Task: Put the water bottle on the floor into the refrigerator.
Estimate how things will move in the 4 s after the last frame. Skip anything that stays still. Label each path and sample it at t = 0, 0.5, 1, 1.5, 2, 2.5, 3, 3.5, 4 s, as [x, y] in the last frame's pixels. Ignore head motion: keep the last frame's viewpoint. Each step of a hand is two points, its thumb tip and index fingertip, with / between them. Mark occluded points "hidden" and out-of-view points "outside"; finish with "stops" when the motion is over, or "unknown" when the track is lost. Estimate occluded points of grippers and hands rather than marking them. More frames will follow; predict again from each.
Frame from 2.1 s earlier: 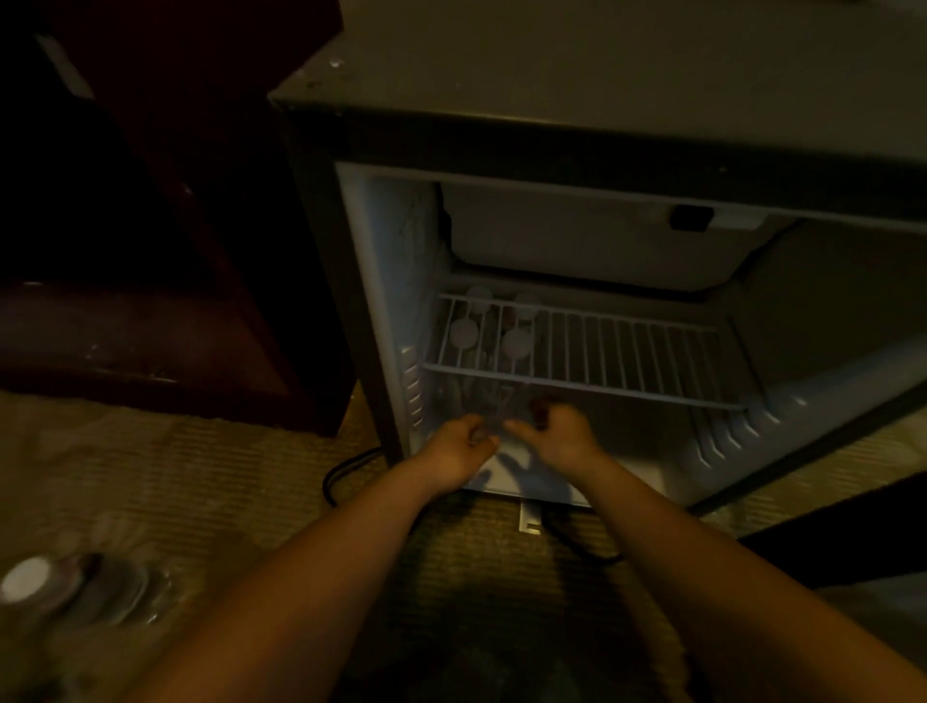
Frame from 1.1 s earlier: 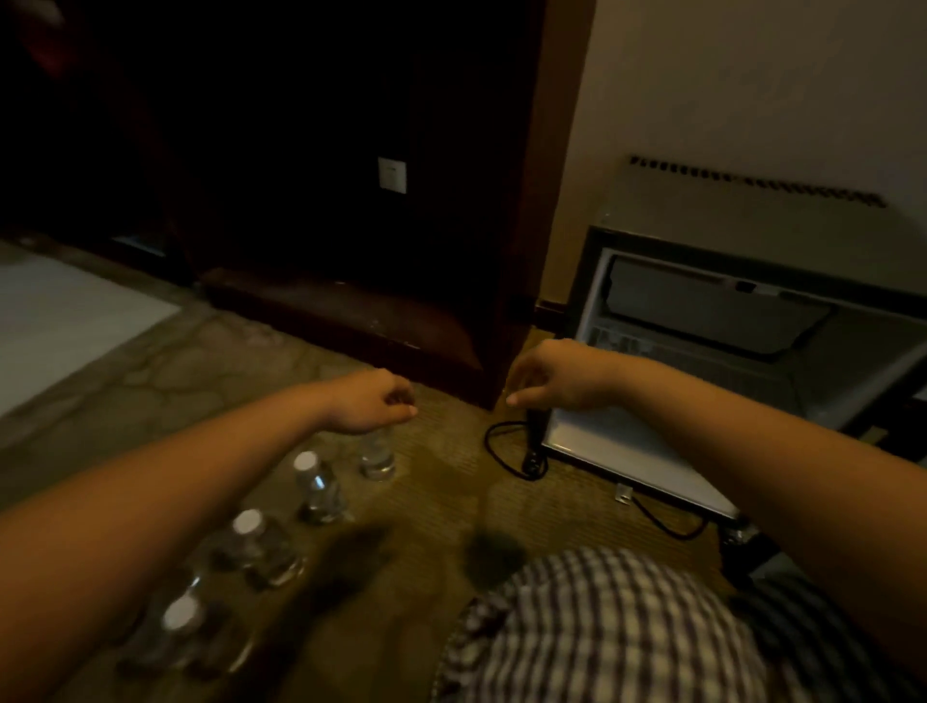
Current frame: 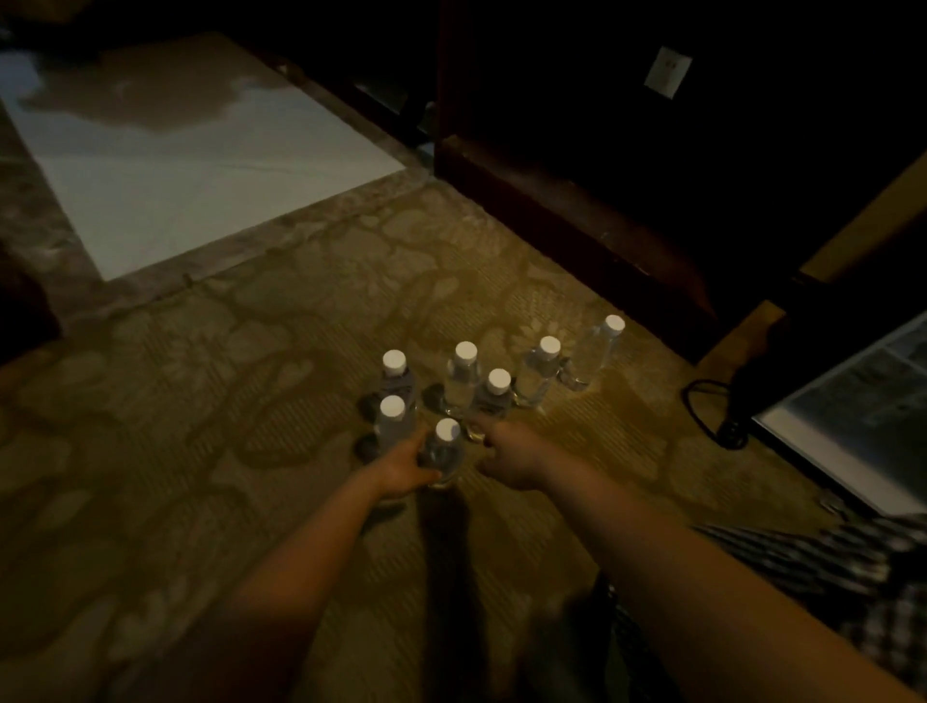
clear water bottle with white cap: [445, 454] [443, 465] [472, 473] [565, 399] [830, 343] outside outside outside [922, 462]
left hand: [443, 477]/[447, 431] [441, 503]/[434, 438] [476, 503]/[475, 459] [590, 432]/[572, 385] [871, 376]/[872, 336] outside outside outside outside/[926, 449]
right hand: [473, 460]/[458, 414] [448, 481]/[443, 434] [473, 448]/[470, 444] [577, 349]/[579, 347] [919, 282]/[917, 258] outside outside outside outside

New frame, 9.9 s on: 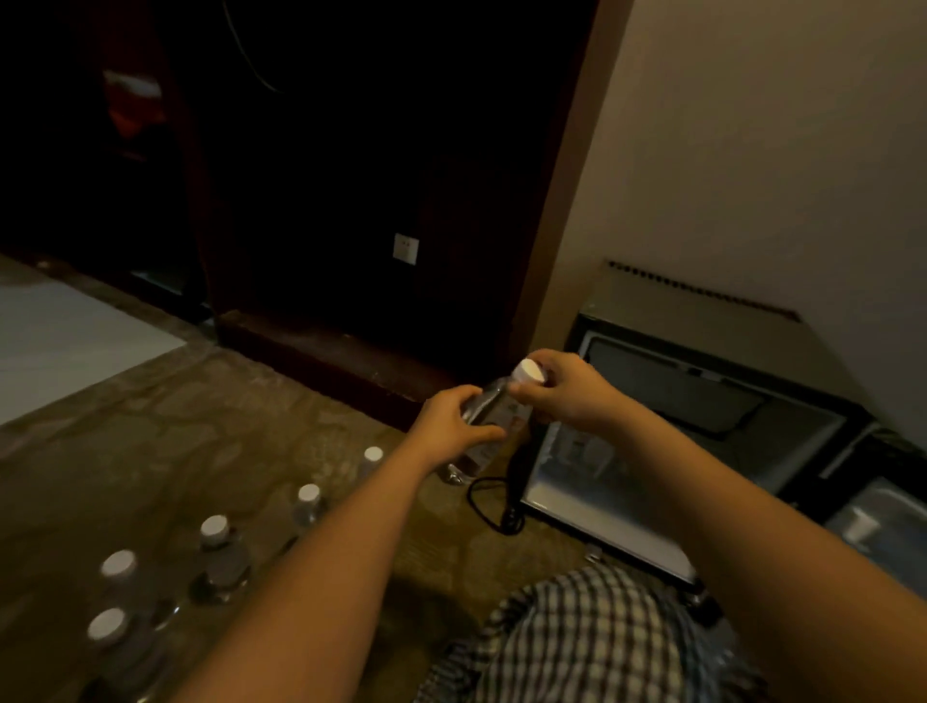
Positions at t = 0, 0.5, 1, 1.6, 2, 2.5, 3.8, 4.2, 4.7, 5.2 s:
clear water bottle with white cap: [490, 423] [618, 452] [634, 505] [630, 507] [632, 488] [631, 470] [645, 452] hidden hidden hidden
left hand: [505, 430]/[484, 391] [649, 457]/[621, 437] [653, 511]/[640, 494] [637, 511]/[632, 493] [617, 494]/[618, 491] [620, 497]/[620, 479] [575, 490]/[570, 490] [507, 452]/[501, 447] [294, 521]/[297, 508] [132, 633]/[135, 582]
right hand: [503, 385]/[515, 381] [648, 413]/[654, 412] [649, 485]/[647, 479] [634, 494]/[635, 484] [628, 482]/[632, 476] [628, 470]/[630, 484] [609, 489]/[607, 480] [561, 462]/[558, 452] [348, 518]/[340, 489] [196, 632]/[183, 574]

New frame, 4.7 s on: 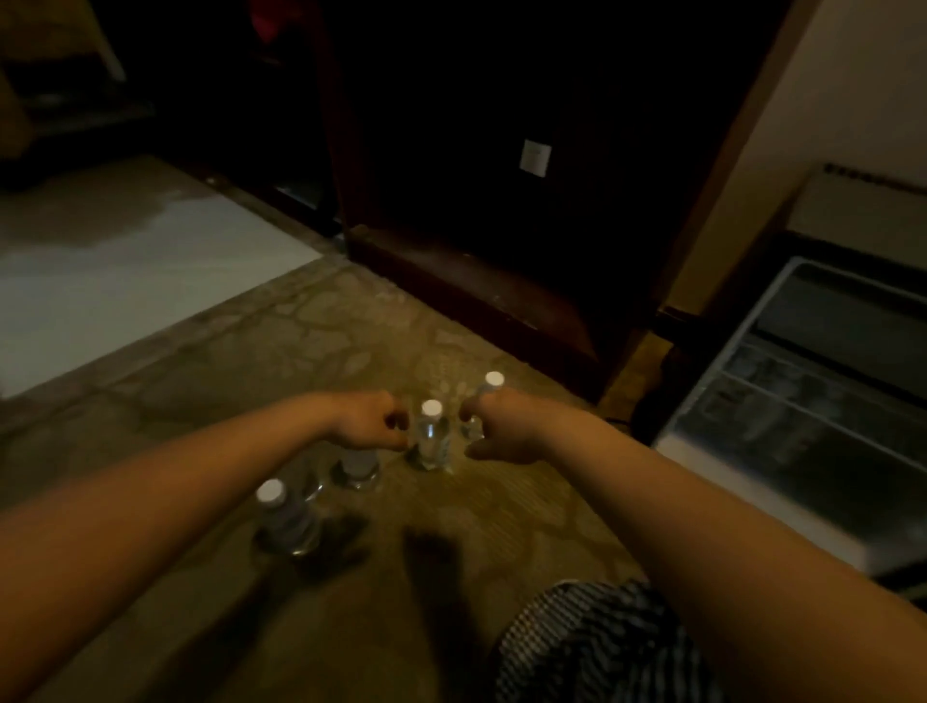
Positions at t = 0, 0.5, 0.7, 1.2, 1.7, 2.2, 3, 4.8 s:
clear water bottle with white cap: [288, 517] [288, 517] [283, 523] [312, 515] [409, 467] [574, 403] [918, 417] [811, 478]
left hand: [410, 439]/[412, 426] [275, 511]/[276, 468] [280, 509]/[279, 488] [299, 493]/[295, 487] [400, 440]/[395, 427] [613, 376]/[595, 348] outside [806, 467]/[803, 457]
right hand: [464, 446]/[456, 414] [325, 523]/[313, 470] [323, 541]/[319, 489] [339, 537]/[346, 487] [393, 495]/[395, 438] [566, 434]/[566, 371] [926, 428]/outside [827, 473]/[823, 472]

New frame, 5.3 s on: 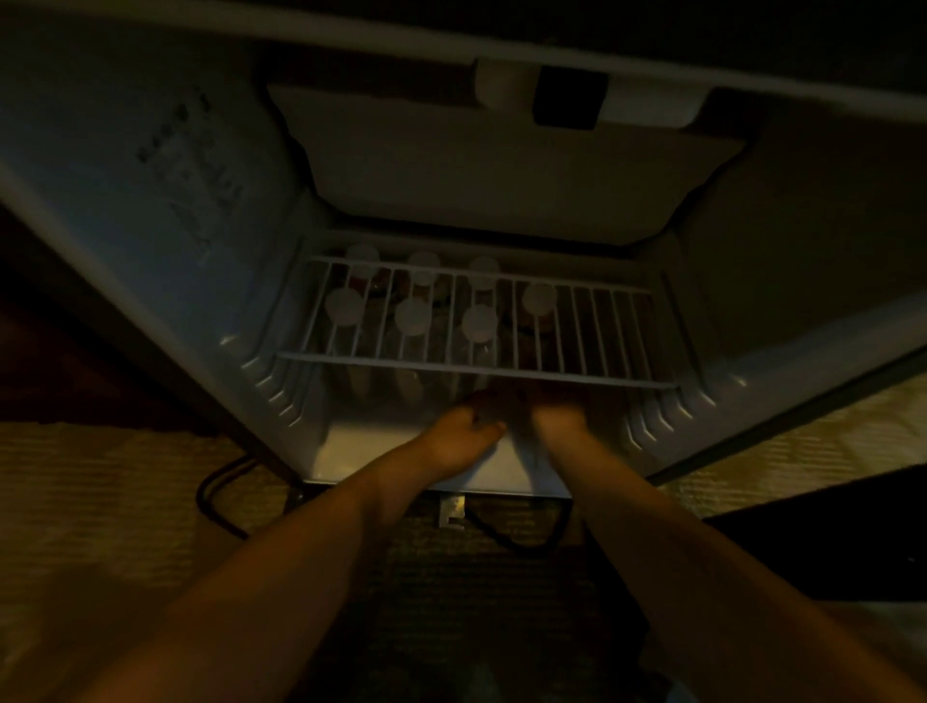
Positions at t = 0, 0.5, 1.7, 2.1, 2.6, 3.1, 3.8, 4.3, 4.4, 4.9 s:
left hand: [497, 422]/[500, 391] [468, 447]/[466, 430] unknown

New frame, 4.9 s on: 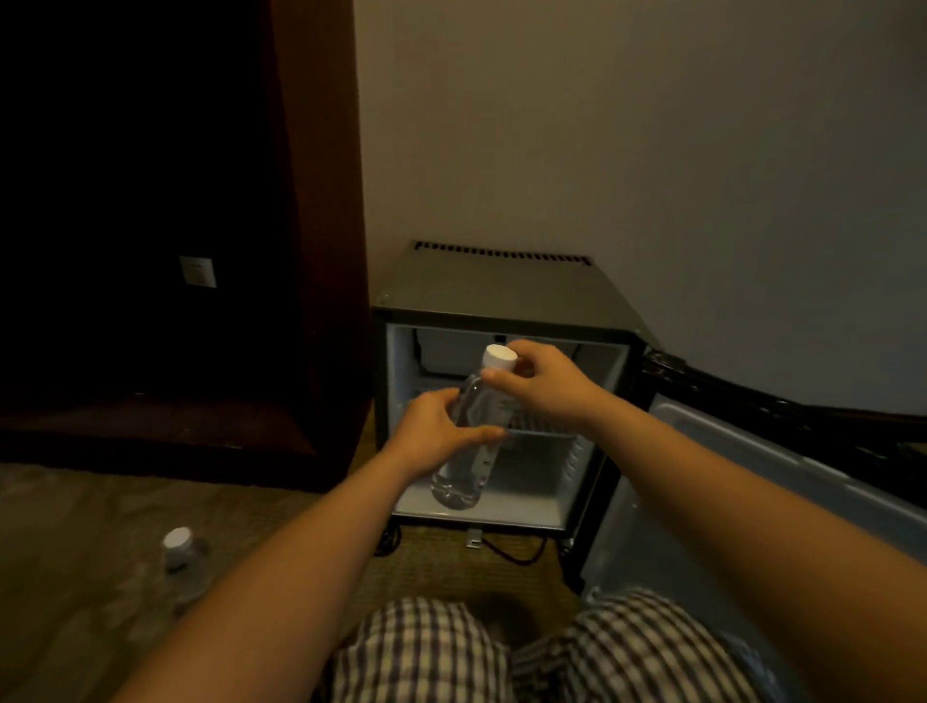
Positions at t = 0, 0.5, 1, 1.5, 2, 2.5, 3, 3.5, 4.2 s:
clear water bottle with white cap: [474, 428] [531, 464] [518, 487] [512, 475] [512, 460] [516, 443] [515, 435] [515, 435] hidden
left hand: [501, 431]/[488, 406] [558, 470]/[540, 452] [533, 496]/[521, 474] [511, 486]/[506, 478] [504, 478]/[507, 471] [508, 483]/[513, 473] [503, 476]/[504, 474] [475, 464]/[473, 467] [255, 485]/[256, 482]
right hand: [476, 372]/[482, 367] [539, 415]/[537, 418] [516, 453]/[519, 453] [510, 457]/[514, 454] [512, 461]/[519, 450] [517, 450]/[521, 461] [516, 462]/[521, 461] [485, 459]/[491, 455] [272, 464]/[275, 449]

